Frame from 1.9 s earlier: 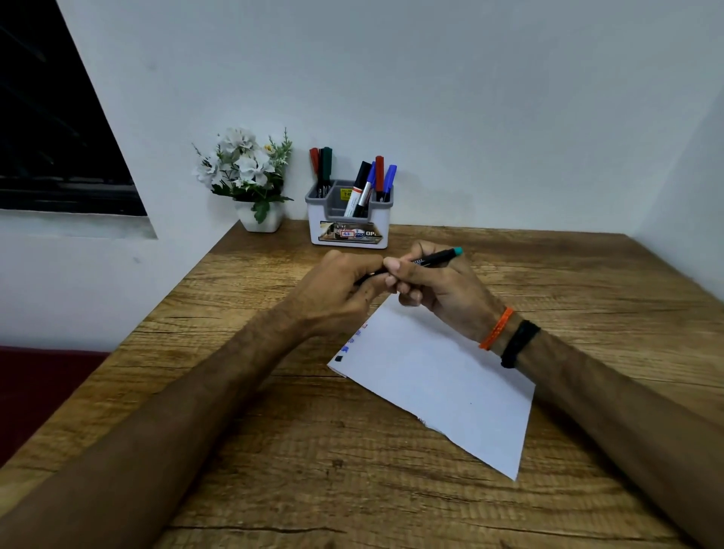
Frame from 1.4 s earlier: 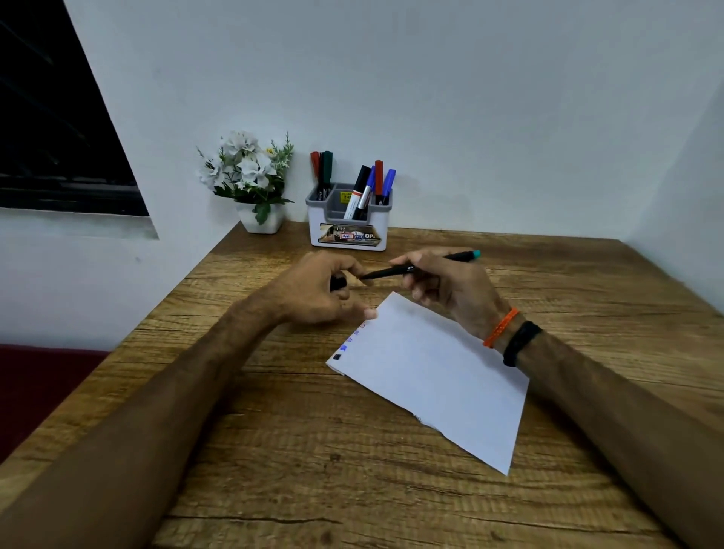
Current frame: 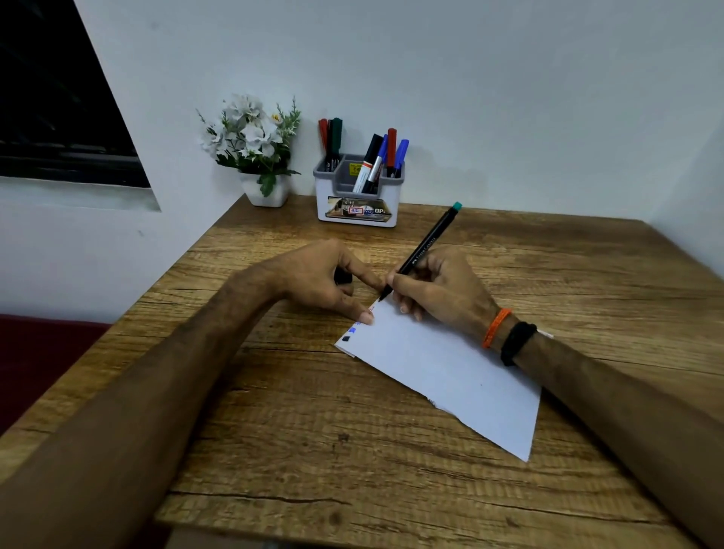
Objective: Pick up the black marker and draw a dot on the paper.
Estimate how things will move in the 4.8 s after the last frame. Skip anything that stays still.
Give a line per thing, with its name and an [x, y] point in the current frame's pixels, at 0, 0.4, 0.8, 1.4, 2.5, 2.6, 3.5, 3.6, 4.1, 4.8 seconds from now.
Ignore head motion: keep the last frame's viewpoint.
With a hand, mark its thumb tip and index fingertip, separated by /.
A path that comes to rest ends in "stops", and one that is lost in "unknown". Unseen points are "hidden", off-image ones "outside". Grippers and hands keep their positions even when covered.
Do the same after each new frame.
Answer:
black marker with teal end: [421, 250] [420, 251] [419, 254] [422, 253] [457, 231] [452, 235] [409, 243] [405, 242] [402, 249] [392, 236]
black marker cap: [343, 276] [343, 276] [343, 277] [344, 277] [346, 241] [350, 240] [358, 239] [354, 238] [359, 239] [374, 190]
left hand: [376, 316]/[393, 286] [375, 315]/[394, 284] [374, 318]/[390, 290] [376, 316]/[395, 284] [362, 253]/[374, 249] [365, 250]/[380, 244] [378, 249]/[381, 240] [377, 245]/[380, 240] [373, 246]/[376, 243] [380, 222]/[358, 181]
right hand: [390, 276]/[390, 290] [391, 277]/[390, 289] [389, 280]/[389, 292] [392, 276]/[391, 288] [429, 230]/[402, 238] [425, 233]/[406, 237] [415, 235]/[405, 237] [412, 236]/[409, 239] [409, 245]/[415, 254] [392, 254]/[397, 207]

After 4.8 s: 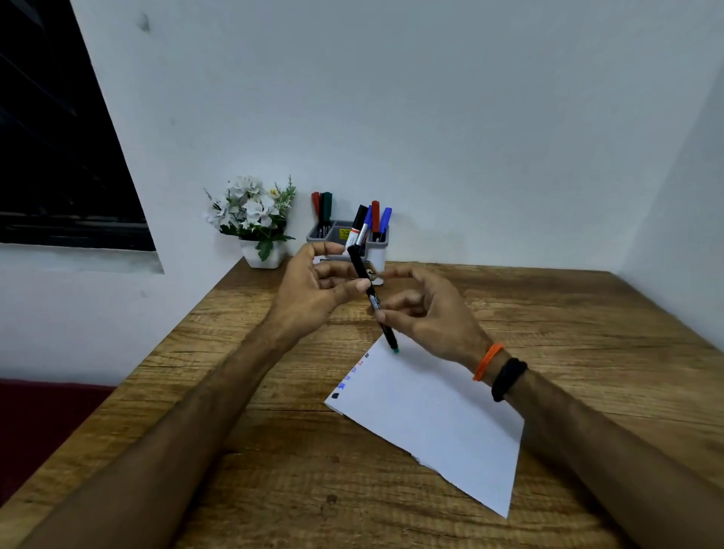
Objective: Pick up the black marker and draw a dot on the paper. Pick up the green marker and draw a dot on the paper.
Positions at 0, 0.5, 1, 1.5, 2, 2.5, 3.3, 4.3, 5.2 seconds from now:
black marker with teal end: [374, 300] [373, 303] [393, 219] [384, 201] [376, 220] stops
green marker with black barrel: [327, 214] [327, 214] [327, 214] [327, 214] [327, 214] [327, 214] [330, 208] [350, 280] [386, 289]
black marker cap: [358, 260] [369, 259] [401, 186] [389, 173] [376, 214] stops
green marker cap: [327, 206] [327, 206] [327, 206] [327, 206] [327, 206] [327, 206] [337, 172] [315, 262] [345, 305]
left hand: [364, 287]/[344, 251] [373, 288]/[350, 246] [345, 298]/[319, 285] [343, 299]/[323, 288] [343, 301]/[322, 290] [315, 293]/[291, 288] [314, 279]/[300, 279] [342, 271]/[334, 266] [372, 301]/[368, 313]
right hand: [376, 315]/[379, 273] [370, 320]/[373, 236] [390, 238]/[410, 167] [380, 218]/[398, 157] [382, 212]/[383, 182] [320, 208]/[335, 186] [332, 174]/[342, 160] [366, 296]/[375, 288] [368, 291]/[370, 295]

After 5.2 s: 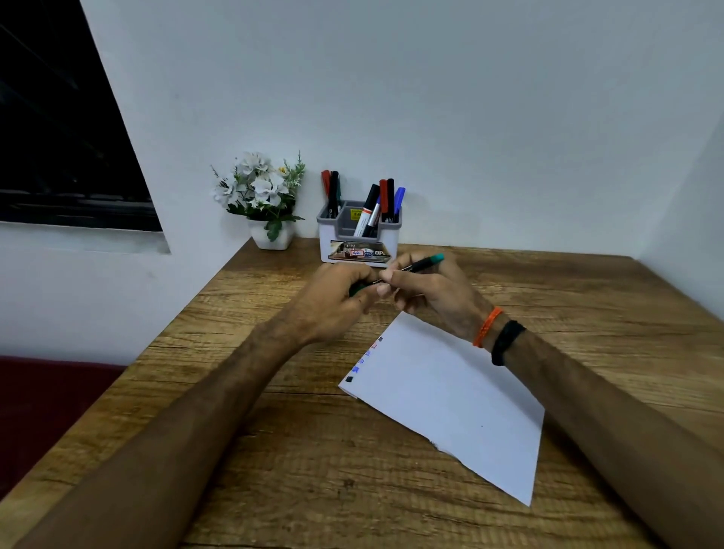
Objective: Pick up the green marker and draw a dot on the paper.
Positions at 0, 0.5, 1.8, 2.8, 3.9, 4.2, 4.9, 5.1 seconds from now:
green marker with black barrel: [402, 272] [409, 273] [444, 277] [420, 291] [415, 290] stops
green marker cap: [359, 288] [363, 288] [348, 308] [348, 315] stops
left hand: [387, 283]/[383, 296] [386, 283]/[389, 293] [388, 343]/[386, 314] [381, 357]/[394, 324] stops
right hand: [383, 273]/[385, 277] [378, 270]/[395, 285] [408, 299]/[397, 306] [386, 317]/[387, 330] stops

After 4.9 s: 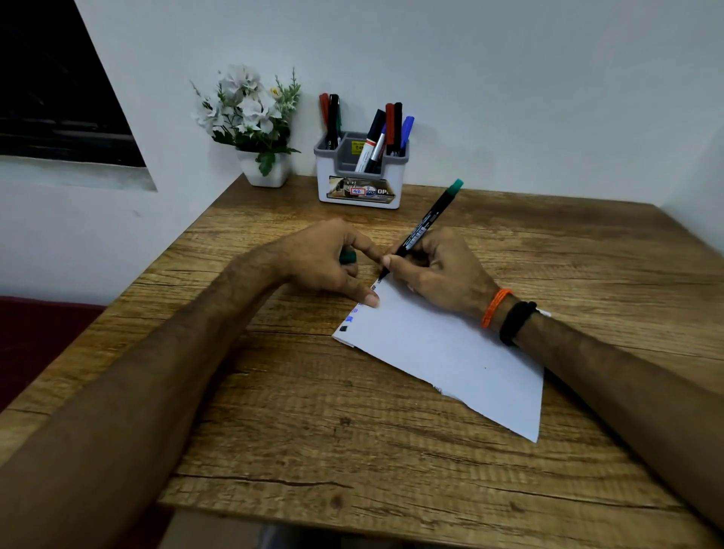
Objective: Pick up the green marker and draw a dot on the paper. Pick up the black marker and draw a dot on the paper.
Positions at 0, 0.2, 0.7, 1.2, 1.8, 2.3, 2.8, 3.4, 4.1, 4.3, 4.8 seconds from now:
green marker with black barrel: [422, 229] [420, 231] [448, 211] [445, 215] [422, 224] [395, 227] [399, 223] [387, 222] [419, 120] [417, 99] [401, 134]
green marker cap: [347, 257] [347, 256] [343, 240] [358, 224] [352, 224] [346, 219] [351, 215] [394, 175] [430, 76] [428, 56] [401, 125]
left hand: [381, 300]/[396, 262] [382, 301]/[397, 261] [378, 267]/[381, 244] [366, 233]/[375, 221] [374, 229]/[376, 221] [365, 217]/[367, 222] [373, 214]/[372, 218] [391, 201]/[362, 160] [362, 226]/[329, 208] stops
right hand: [384, 256]/[386, 271] [384, 259]/[384, 273] [402, 228]/[398, 233] [426, 205]/[406, 211] [404, 217]/[406, 218] [410, 220]/[405, 226] [414, 218]/[415, 226] [379, 245]/[396, 131] [404, 145]/[438, 32] [403, 122]/[438, 13] [410, 143]/[399, 101]

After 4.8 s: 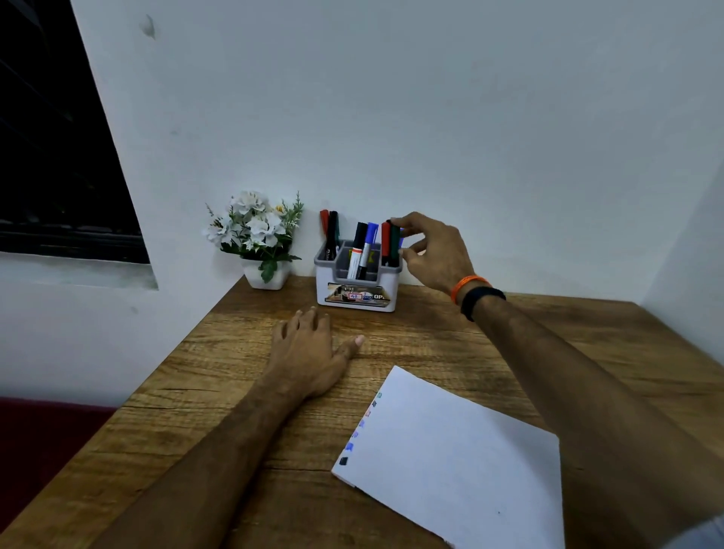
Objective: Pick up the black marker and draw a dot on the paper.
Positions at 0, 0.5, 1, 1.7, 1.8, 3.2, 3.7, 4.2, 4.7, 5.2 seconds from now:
black marker with teal end: [331, 234] [331, 234] [331, 230] [331, 219] [344, 209] [413, 340] [416, 342] [428, 339] [439, 330] [437, 336]
black marker cap: [333, 225] [333, 225] [332, 223] [335, 194] [346, 173] [364, 347] [369, 352] [370, 352] [341, 357] [345, 364]
left hand: [359, 335]/[327, 313] [333, 326]/[302, 307] [330, 328]/[301, 308] [331, 327]/[302, 310] [331, 328]/[302, 310] [389, 351]/[392, 356] [394, 350]/[397, 365] [411, 351]/[404, 357] [384, 396]/[382, 357] [387, 410]/[389, 368]
right hand: [403, 254]/[392, 220] [349, 231]/[349, 214] [328, 237]/[332, 212] [325, 207]/[337, 197] [339, 186]/[348, 174] [389, 342]/[388, 346] [387, 342]/[402, 354] [397, 341]/[401, 344] [421, 329]/[397, 337] [402, 366]/[393, 369]

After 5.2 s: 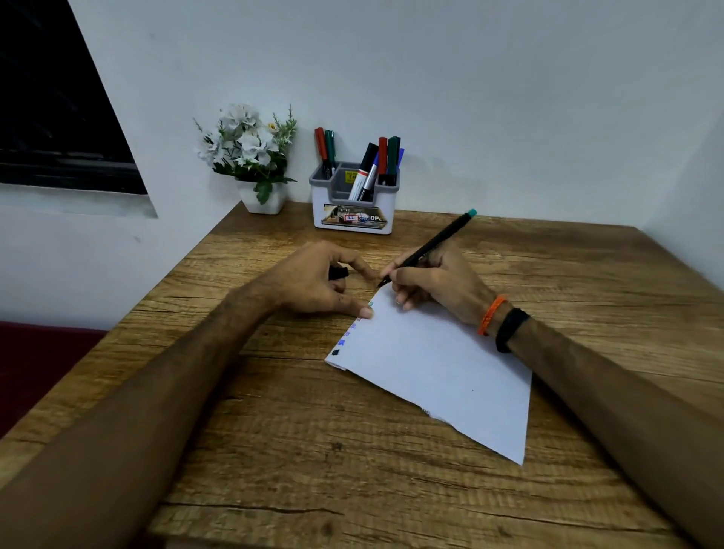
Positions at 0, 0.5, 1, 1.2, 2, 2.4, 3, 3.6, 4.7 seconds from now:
black marker with teal end: [428, 248] [415, 246] [412, 248] [413, 247] [415, 247] [414, 248] [417, 246] [434, 243] [385, 249]
black marker cap: [338, 273] [340, 275] [340, 275] [339, 276] [340, 277] [340, 277] [340, 277] [337, 252] [336, 243]
left hand: [377, 312]/[380, 278] [375, 309]/[380, 281] [376, 308]/[379, 281] [377, 309]/[380, 280] [378, 310]/[381, 282] [375, 309]/[380, 281] [376, 310]/[378, 282] [353, 259]/[369, 258] [359, 244]/[360, 242]
right hand: [393, 276]/[384, 278] [386, 274]/[386, 287] [381, 278]/[383, 290] [383, 276]/[383, 287] [385, 277]/[385, 286] [384, 277]/[384, 288] [386, 274]/[385, 284] [407, 235]/[396, 238] [396, 246]/[390, 244]

